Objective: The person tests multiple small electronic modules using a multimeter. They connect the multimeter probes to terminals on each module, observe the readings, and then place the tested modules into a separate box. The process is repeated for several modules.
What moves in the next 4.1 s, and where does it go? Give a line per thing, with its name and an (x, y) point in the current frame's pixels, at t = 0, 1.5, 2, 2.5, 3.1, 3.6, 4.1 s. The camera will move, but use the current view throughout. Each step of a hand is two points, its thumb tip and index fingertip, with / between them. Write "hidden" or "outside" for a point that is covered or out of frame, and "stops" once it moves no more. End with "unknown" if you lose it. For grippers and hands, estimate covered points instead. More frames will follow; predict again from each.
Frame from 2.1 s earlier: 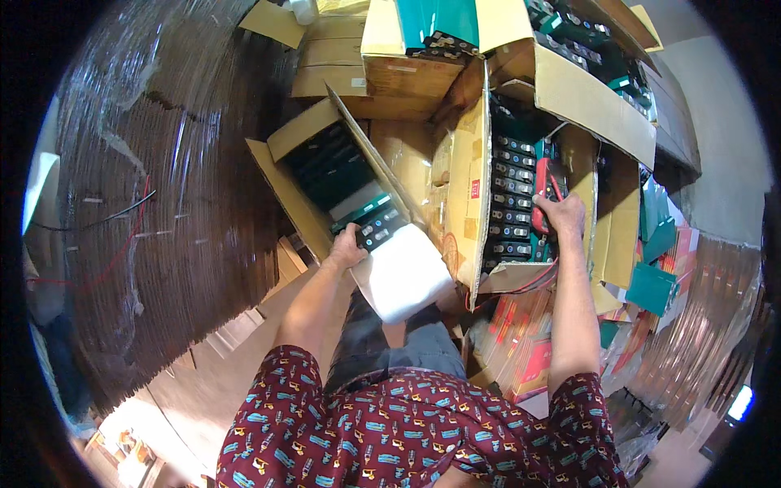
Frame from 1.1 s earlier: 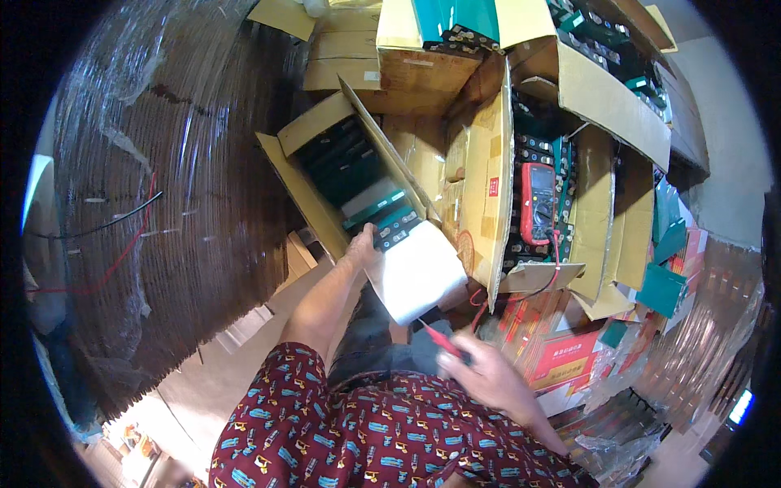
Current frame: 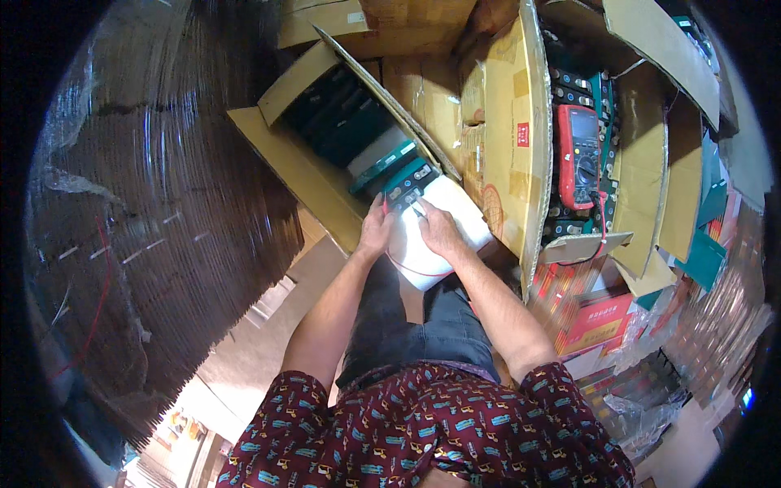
red test probe: (384, 209) (436, 201) (433, 186) (400, 177) (395, 183) (398, 186) (403, 188)
black test probe: (420, 211) (443, 209) (440, 191) hidden hidden hidden hidden
pair of teal battery modules: (360, 132) (380, 143) (390, 146) (390, 146) (392, 152) (401, 163) (409, 157)
left hand: (392, 213)/(390, 195) (378, 149)/(359, 137) (384, 144)/(369, 129) (379, 164)/(372, 146) (391, 162)/(383, 142) (388, 171)/(382, 158) (365, 173)/(365, 159)
right hand: (424, 217)/(420, 198) (425, 213)/(428, 216) (425, 190)/(430, 192) (406, 192)/(411, 181) (404, 195)/(407, 183) (407, 193)/(405, 176) (408, 194)/(407, 183)

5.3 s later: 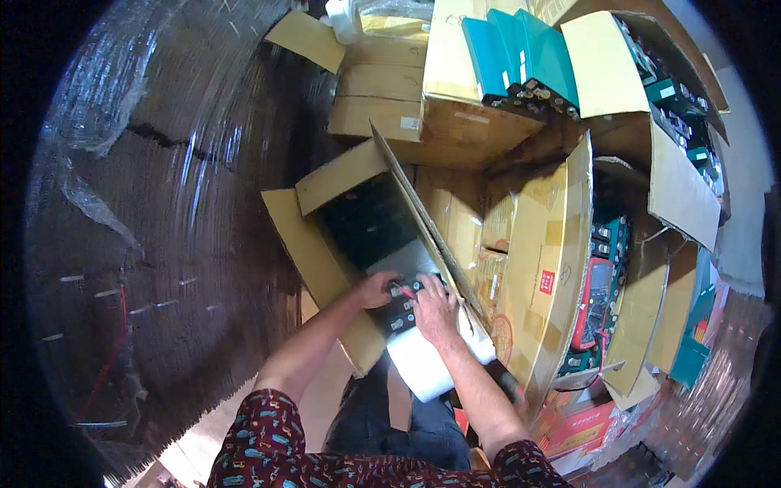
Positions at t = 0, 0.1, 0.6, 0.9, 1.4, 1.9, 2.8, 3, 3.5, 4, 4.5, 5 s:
red test probe: (408, 293) (407, 304) (403, 301) (402, 302) (402, 305) (397, 306) (396, 307) (399, 306) (399, 305) (378, 282) (376, 289) (379, 291)
flat cardboard sheet: (417, 213) (417, 213) (416, 207) (365, 186) hidden hidden hidden hidden hidden hidden hidden hidden
pair of teal battery modules: hidden hidden hidden hidden (395, 230) (402, 243) (420, 262) (419, 256) (403, 258) (380, 278) (382, 277) (387, 280)
left hand: (392, 293)/(404, 272) (408, 255)/(397, 230) (442, 243)/(423, 208) (253, 101)/(296, 48) (390, 240)/(382, 211) (401, 256)/(393, 226) (392, 275)/(399, 248) (397, 265)/(401, 238) (389, 284)/(388, 251) (375, 266)/(377, 258) (360, 204)/(363, 188) (391, 237)/(389, 208)
right hand: (412, 305)/(415, 298) (416, 313)/(418, 304) (413, 310)/(416, 301) (417, 308)/(419, 300) (411, 317)/(413, 308) (411, 316)/(412, 311) (411, 318)/(412, 313) (412, 316)/(413, 311) (410, 316)/(412, 310) (386, 294)/(388, 283) (388, 300)/(388, 292) (389, 301)/(390, 294)

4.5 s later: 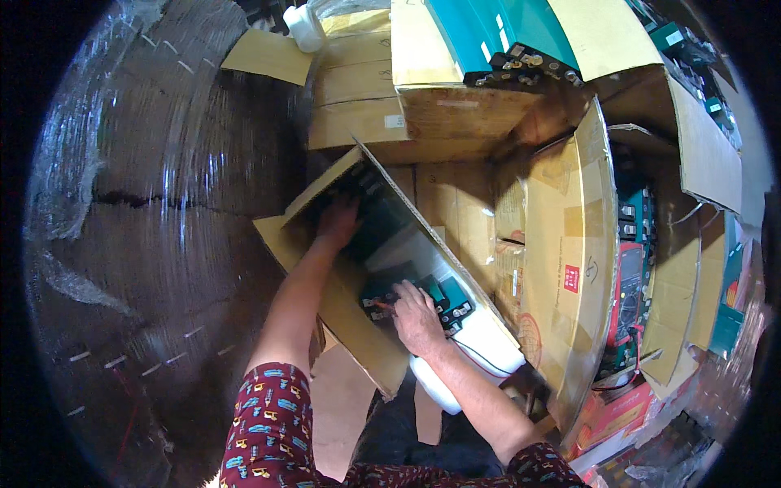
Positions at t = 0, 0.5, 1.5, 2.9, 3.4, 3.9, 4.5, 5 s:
teal battery module: hidden (391, 236) (385, 241) (418, 270) (427, 281) stops
teal battery module: hidden hidden hidden hidden hidden hidden (393, 237) (424, 249)
left hand: (354, 216)/(354, 198) (394, 243)/(386, 214) (387, 253)/(383, 231) (422, 251)/(427, 247) (405, 231)/(389, 198) (404, 230)/(401, 202) (405, 235)/(405, 211) (408, 252)/(418, 231)

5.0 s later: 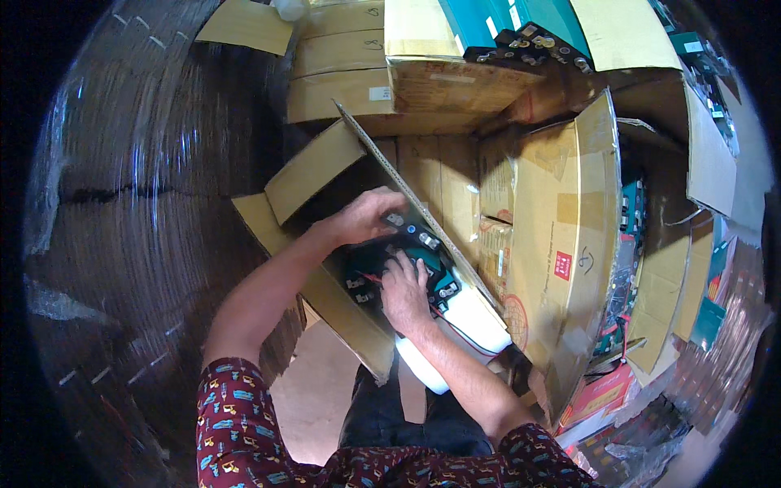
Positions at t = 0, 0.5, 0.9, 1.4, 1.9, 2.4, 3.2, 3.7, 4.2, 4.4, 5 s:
red test probe: (373, 279) (380, 255) (387, 258) (387, 250) (396, 248) (396, 249) (409, 245) (434, 308) (446, 321) (436, 325) (432, 338)
black test probe: hidden hidden hidden hidden hidden hidden hidden (442, 319) (454, 334) (449, 336) (448, 343)
teal battery module: (409, 259) (402, 253) hidden hidden hidden (405, 234) (409, 247) stops
pair of teal battery modules: hidden hidden (328, 158) (343, 167) (356, 175) (355, 186) (344, 196) (345, 221) (351, 219) (348, 222) (360, 259)
left hand: (392, 230)/(402, 210) (380, 215)/(387, 202) (320, 164)/(318, 144) (351, 167)/(345, 148) (355, 194)/(356, 160) (341, 210)/(347, 173) (356, 209)/(337, 183) (330, 243)/(333, 196) (337, 238)/(343, 204) (337, 242)/(338, 212) (432, 359)/(429, 341)
right hand: (387, 287)/(387, 279) (391, 269)/(395, 261) (397, 274)/(401, 266) (400, 268)/(407, 262) (407, 260)/(413, 255) (407, 262)/(411, 252) (414, 256)/(419, 241) (427, 320)/(424, 316) (438, 336)/(432, 334) (436, 339)/(429, 335) (438, 347)/(429, 342)

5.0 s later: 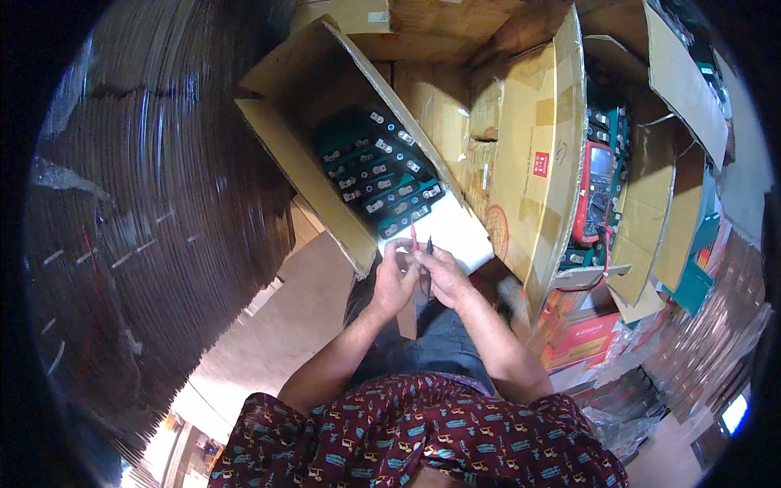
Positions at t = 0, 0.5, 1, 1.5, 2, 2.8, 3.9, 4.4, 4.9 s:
red test probe: (414, 240) (397, 255) (397, 256) (385, 246) (390, 243) (404, 231) hidden hidden (396, 224)
black test probe: (430, 248) (430, 241) (429, 244) (417, 254) (418, 254) (416, 252) (404, 252) (408, 252) (422, 245)
left hand: (413, 263)/(410, 243) (411, 273)/(404, 257) (403, 261)/(392, 242) (393, 261)/(383, 242) (399, 260)/(392, 239) (406, 240)/(409, 223) (396, 236)/(399, 225) (402, 238)/(404, 225) (396, 240)/(397, 224)
right hand: (419, 250)/(410, 245) (428, 253)/(425, 237) (423, 247)/(420, 227) (408, 251)/(405, 237) (409, 250)/(406, 239) (407, 251)/(408, 243) (392, 255)/(397, 244) (397, 255)/(402, 247) (412, 244)/(412, 233)

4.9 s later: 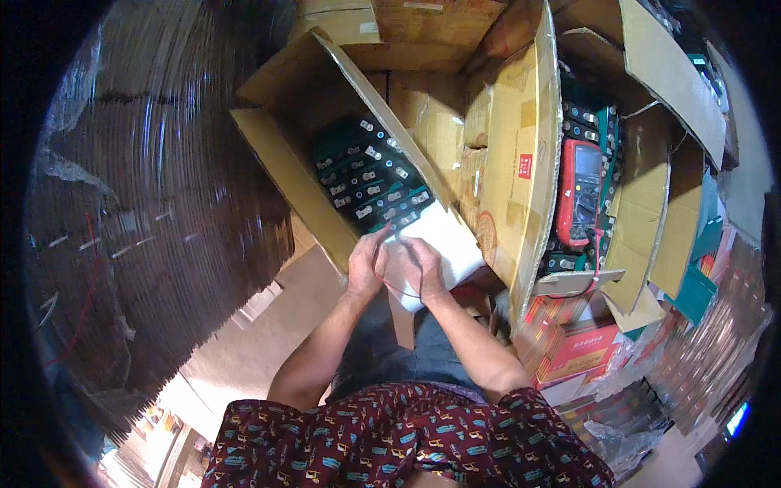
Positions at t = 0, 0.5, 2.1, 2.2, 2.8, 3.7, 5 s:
red test probe: (386, 229) (386, 227) (408, 212) (409, 212) (408, 212) (382, 221) (406, 212)
left hand: (385, 245)/(386, 229) (385, 243)/(384, 224) (406, 228)/(408, 209) (406, 227)/(408, 209) (404, 227)/(408, 209) (380, 237)/(378, 222) (400, 228)/(403, 213)

